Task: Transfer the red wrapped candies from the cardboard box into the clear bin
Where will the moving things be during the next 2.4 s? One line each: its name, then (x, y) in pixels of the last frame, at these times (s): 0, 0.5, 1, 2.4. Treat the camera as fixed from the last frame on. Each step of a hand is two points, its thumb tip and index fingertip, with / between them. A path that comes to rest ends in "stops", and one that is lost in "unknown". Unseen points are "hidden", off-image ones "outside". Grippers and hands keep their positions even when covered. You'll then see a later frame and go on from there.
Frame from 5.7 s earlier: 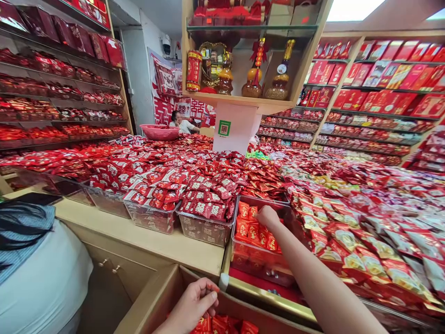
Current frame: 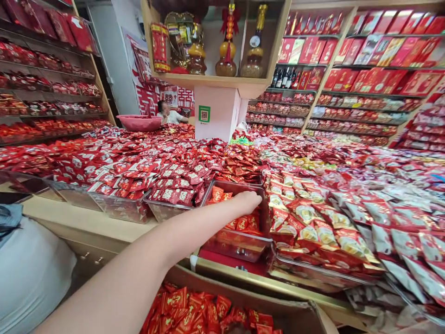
left hand: (254, 206)/(257, 204) (241, 204)/(243, 207) (246, 207)/(245, 206) (200, 295)/(207, 303)

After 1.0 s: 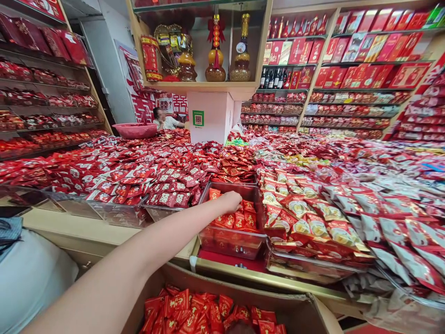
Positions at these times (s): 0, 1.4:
left hand: (242, 206)/(241, 205) (199, 294)/(207, 301)

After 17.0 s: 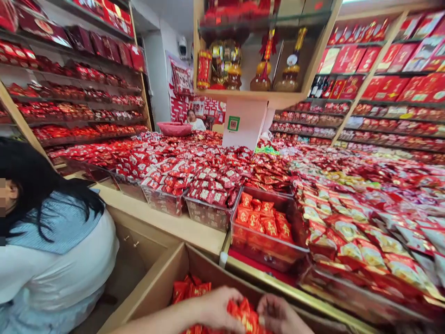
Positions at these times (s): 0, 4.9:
left hand: (246, 333)/(245, 310) (305, 216)/(297, 213)

